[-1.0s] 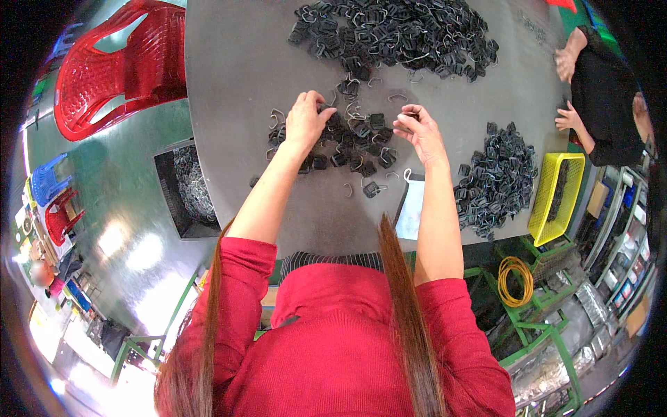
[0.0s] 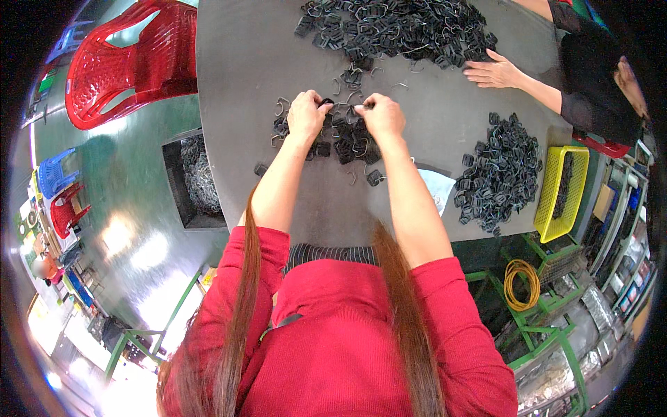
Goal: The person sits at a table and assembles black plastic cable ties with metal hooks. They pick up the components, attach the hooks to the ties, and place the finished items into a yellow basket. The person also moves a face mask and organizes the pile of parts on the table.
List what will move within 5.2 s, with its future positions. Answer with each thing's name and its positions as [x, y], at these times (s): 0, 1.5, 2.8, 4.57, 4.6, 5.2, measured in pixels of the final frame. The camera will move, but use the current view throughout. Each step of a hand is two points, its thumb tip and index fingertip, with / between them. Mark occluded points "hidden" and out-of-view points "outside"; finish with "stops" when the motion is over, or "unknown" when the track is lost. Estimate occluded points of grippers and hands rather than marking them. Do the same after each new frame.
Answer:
bunch of black plastic clips: [351, 138] [351, 138] [318, 148] [399, 183] [411, 187] [559, 202]
left hand: [331, 105]/[317, 102] [356, 119]/[344, 112] [298, 135]/[292, 142] [418, 192]/[416, 177] [431, 196]/[431, 181] [484, 174]/[490, 166]
right hand: [359, 110]/[372, 108] [381, 119]/[388, 122] [332, 161]/[342, 145] [403, 153]/[388, 149] [416, 156]/[403, 150] [569, 206]/[562, 198]

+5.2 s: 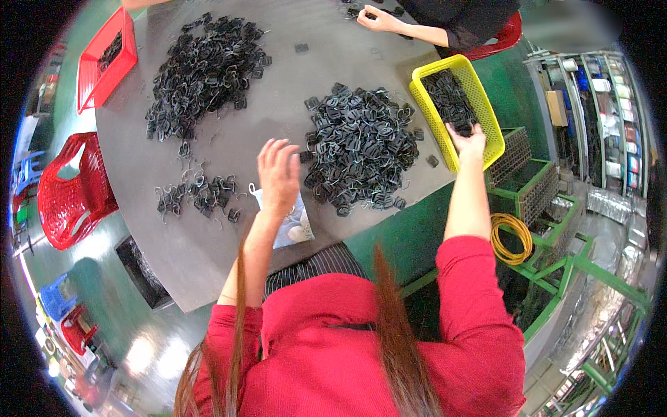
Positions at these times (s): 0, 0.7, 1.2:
left hand: [293, 159]/[293, 149] [222, 208]/[203, 200] [208, 191]/[206, 188]
right hand: [475, 122]/[466, 120] [242, 200]/[226, 174] [214, 188]/[213, 178]

